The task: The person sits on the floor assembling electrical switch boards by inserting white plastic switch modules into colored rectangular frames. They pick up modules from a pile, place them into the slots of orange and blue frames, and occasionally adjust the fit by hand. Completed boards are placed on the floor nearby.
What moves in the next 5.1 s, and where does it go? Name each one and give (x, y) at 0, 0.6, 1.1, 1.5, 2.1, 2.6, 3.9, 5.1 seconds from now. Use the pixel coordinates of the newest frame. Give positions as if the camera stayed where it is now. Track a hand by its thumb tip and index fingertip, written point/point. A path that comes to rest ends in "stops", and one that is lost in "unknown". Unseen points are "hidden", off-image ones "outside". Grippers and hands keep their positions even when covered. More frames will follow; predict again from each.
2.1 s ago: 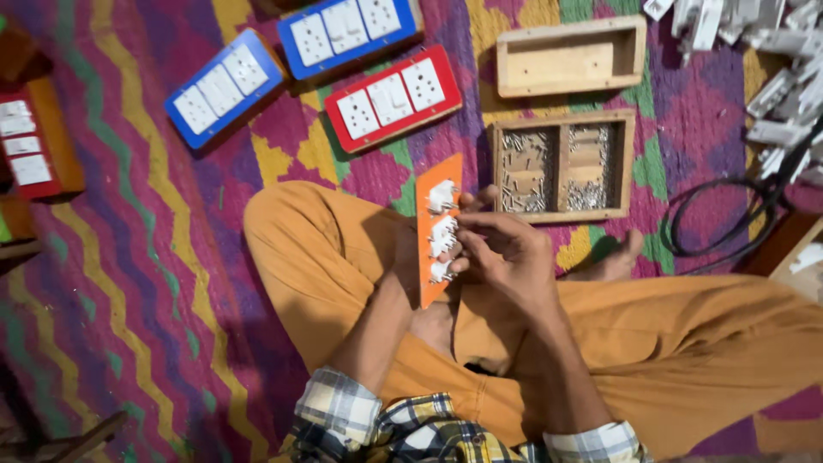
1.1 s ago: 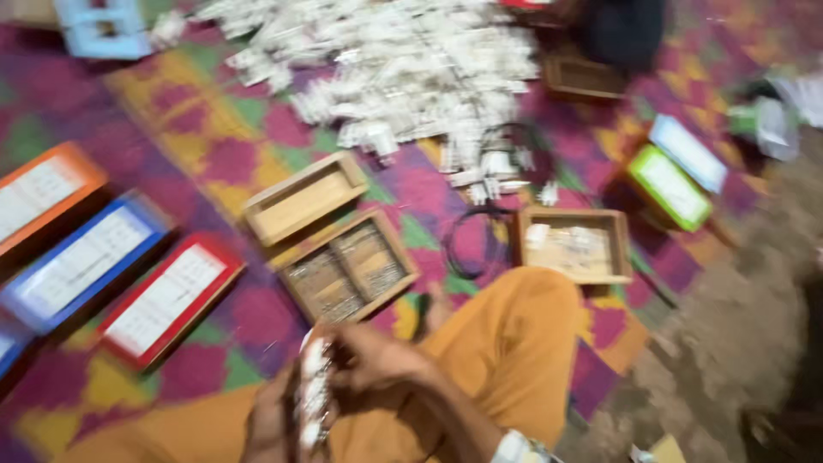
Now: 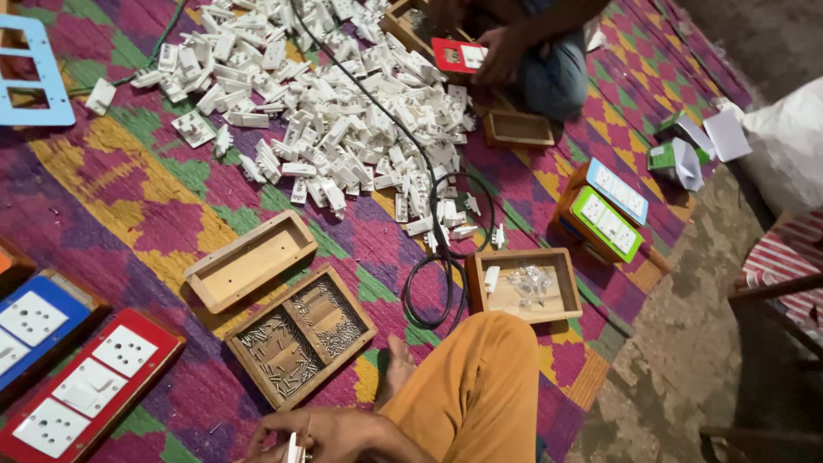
orange switch board faceplate: (293, 451) outside (284, 454) outside outside outside outside outside
left hand: (273, 391)/(303, 363) (263, 446)/(295, 411) (276, 432)/(305, 396) (271, 416)/(305, 383) (279, 408)/(313, 378) (275, 413)/(312, 379) (264, 453)/(298, 408) (263, 459)/(280, 428)
right hand: outside/(262, 452) (311, 457)/(320, 412) (303, 427)/(315, 392) (277, 448)/(289, 419) outside/(255, 448) outside/(269, 454) (304, 456)/(299, 443) (314, 416)/(310, 416)

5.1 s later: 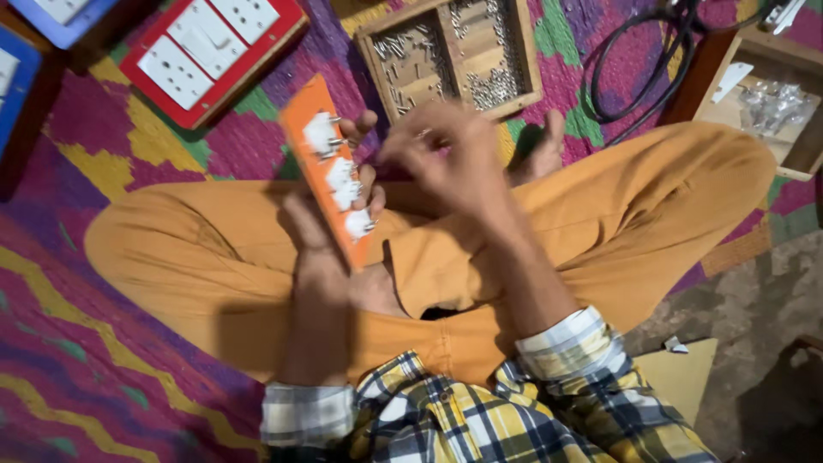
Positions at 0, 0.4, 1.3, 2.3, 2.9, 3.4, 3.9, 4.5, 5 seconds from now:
orange switch board faceplate: (333, 174) (409, 130) (405, 137) (360, 171) (355, 179) (341, 165) (329, 167) outside outside
left hand: (319, 155)/(345, 130) (349, 135)/(350, 107) (358, 129)/(344, 92) (325, 124)/(363, 111) (337, 129)/(375, 105) (328, 122)/(359, 81) (319, 118)/(352, 91) outside outside
right hand: (390, 139)/(385, 136) (428, 70)/(425, 69) (371, 124)/(379, 118) (401, 141)/(392, 133) (376, 144)/(367, 131) (355, 163)/(358, 146) (350, 161)/(348, 142) outside outside

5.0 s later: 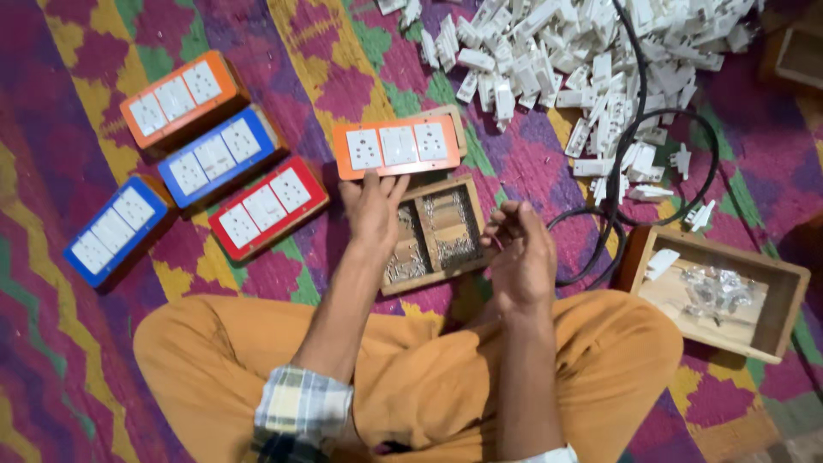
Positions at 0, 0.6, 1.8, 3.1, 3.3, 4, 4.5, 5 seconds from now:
orange switch board faceplate: (397, 145) (408, 142) (231, 209) (236, 188) stops
rectangular wooden box base: (431, 126) (419, 139) (241, 230) (248, 202) stops
light blue faceplate: hidden hidden outside outside outside (151, 444) outside outside
rectangular wooden box base: hidden hidden outside outside outside (200, 387) outside outside
left hand: (371, 167)/(360, 155) (393, 176)/(378, 125) (203, 243)/(125, 187) outside outside (202, 427)/(188, 355) outside outside
right hand: (530, 209)/(508, 211) (547, 214)/(528, 214) (508, 240)/(491, 239) (507, 185)/(496, 187) (501, 180)/(489, 181) (311, 398)/(306, 298) outside/(262, 437) outside/(266, 432)

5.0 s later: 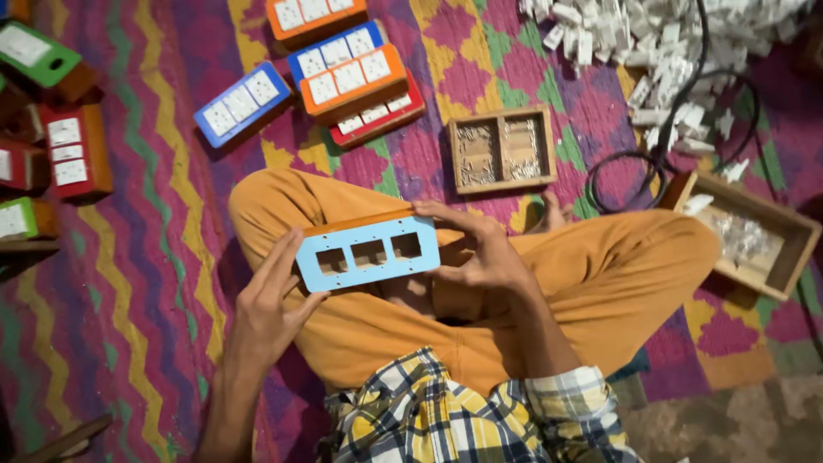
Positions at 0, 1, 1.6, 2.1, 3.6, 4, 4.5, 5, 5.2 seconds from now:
light blue faceplate: (368, 253) (389, 207) (372, 185) (341, 166) (305, 117) (342, 135) (339, 144) (359, 139) (363, 139)
rectangular wooden box base: (368, 244) (388, 203) (364, 195) (360, 173) stops
white socket module: hidden hidden hidden hidden (553, 56) (364, 182) (350, 189) (369, 178) (371, 176)
left hand: (324, 295)/(298, 234) (334, 207)/(324, 192) (326, 186)/(309, 165) (294, 179)/(288, 165) (306, 189)/(307, 170) (356, 190)/(354, 170) (343, 192)/(335, 175) (362, 185)/(355, 164) (367, 185)/(361, 164)
right hand: (432, 276)/(421, 212) (424, 214)/(404, 157) (505, 117)/(512, 90) (640, 57)/(646, 41) (532, 99)/(530, 87) (378, 173)/(381, 166) (442, 170)/(442, 163) (380, 181)/(381, 182) (379, 176)/(381, 181)

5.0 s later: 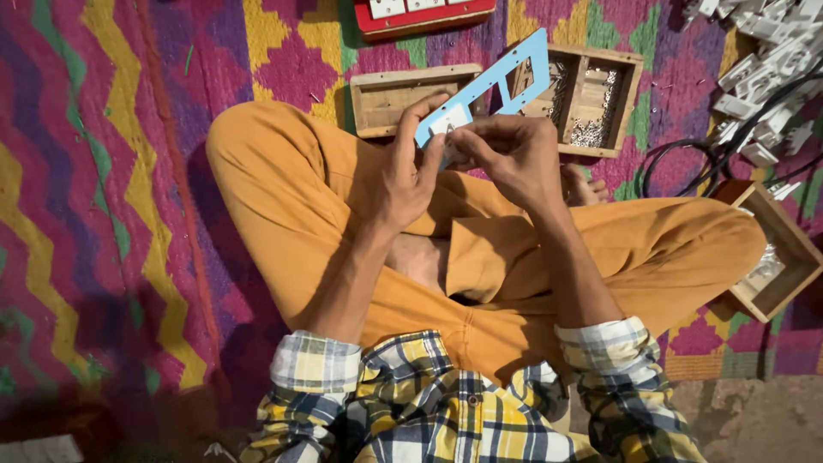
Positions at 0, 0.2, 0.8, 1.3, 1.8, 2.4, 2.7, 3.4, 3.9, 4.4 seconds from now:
light blue faceplate: (485, 90) (491, 93) (510, 101) (465, 91) (395, 190) (391, 193) (395, 194) (426, 204) (412, 195) (407, 193)
white socket module: (449, 123) (453, 123) (473, 123) (424, 130) (435, 182) (436, 186) (434, 185) (444, 184) stops
left hand: (440, 135)/(439, 99) (445, 136)/(447, 102) (471, 134)/(472, 104) (405, 112)/(420, 89) (411, 142)/(449, 146) (416, 140)/(451, 150) (413, 143)/(449, 143) (437, 152)/(459, 145) (434, 142)/(458, 139) (429, 143)/(456, 143)
right hand: (462, 133)/(459, 130) (465, 127)/(462, 131) (483, 125)/(490, 128) (594, 121)/(605, 113) (477, 167)/(483, 153) (463, 172)/(468, 159) (461, 180)/(457, 164) (466, 171)/(470, 156) (476, 166)/(490, 147) (470, 169)/(479, 155)

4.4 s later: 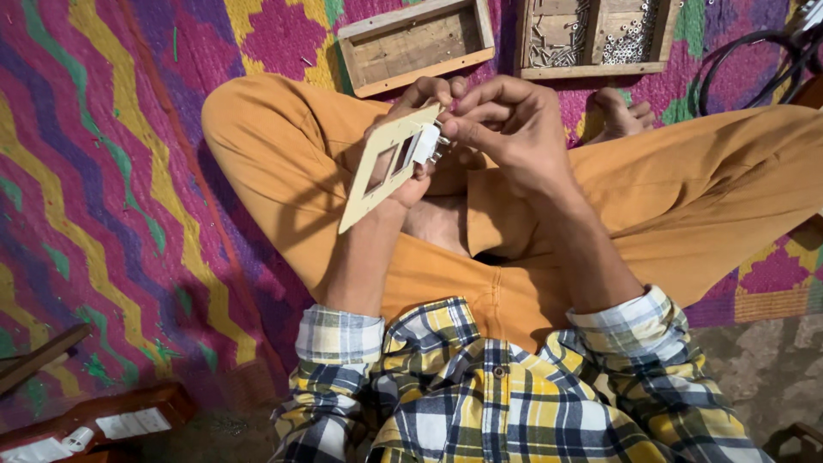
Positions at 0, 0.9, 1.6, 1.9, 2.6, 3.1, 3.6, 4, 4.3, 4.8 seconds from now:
light blue faceplate: (390, 165) (368, 149) (370, 117) (374, 36) (451, 59) (465, 75) (446, 70) (456, 59) (459, 55) (481, 26)
white socket module: (426, 144) (412, 137) (410, 121) (414, 90) (446, 115) (454, 130) (450, 127) (455, 120) (454, 120) (472, 93)
white switch module: hidden hidden hidden hidden outside (492, 52) (446, 90) (452, 85) (443, 88) hidden
left hand: (402, 106)/(435, 100) (376, 106)/(422, 97) (379, 83)/(409, 67) (382, 81)/(407, 67) (436, 106)/(434, 67) (448, 107)/(453, 71) (422, 98)/(434, 77) (426, 98)/(429, 72) (434, 102)/(418, 64) (450, 74)/(440, 23)
right hand: (452, 126)/(461, 109) (450, 124)/(448, 118) (544, 53)/(539, 65) outside outside (461, 87)/(436, 66) (530, 55)/(536, 46) (509, 46)/(504, 44) (453, 86)/(446, 79) (463, 58)/(461, 44)

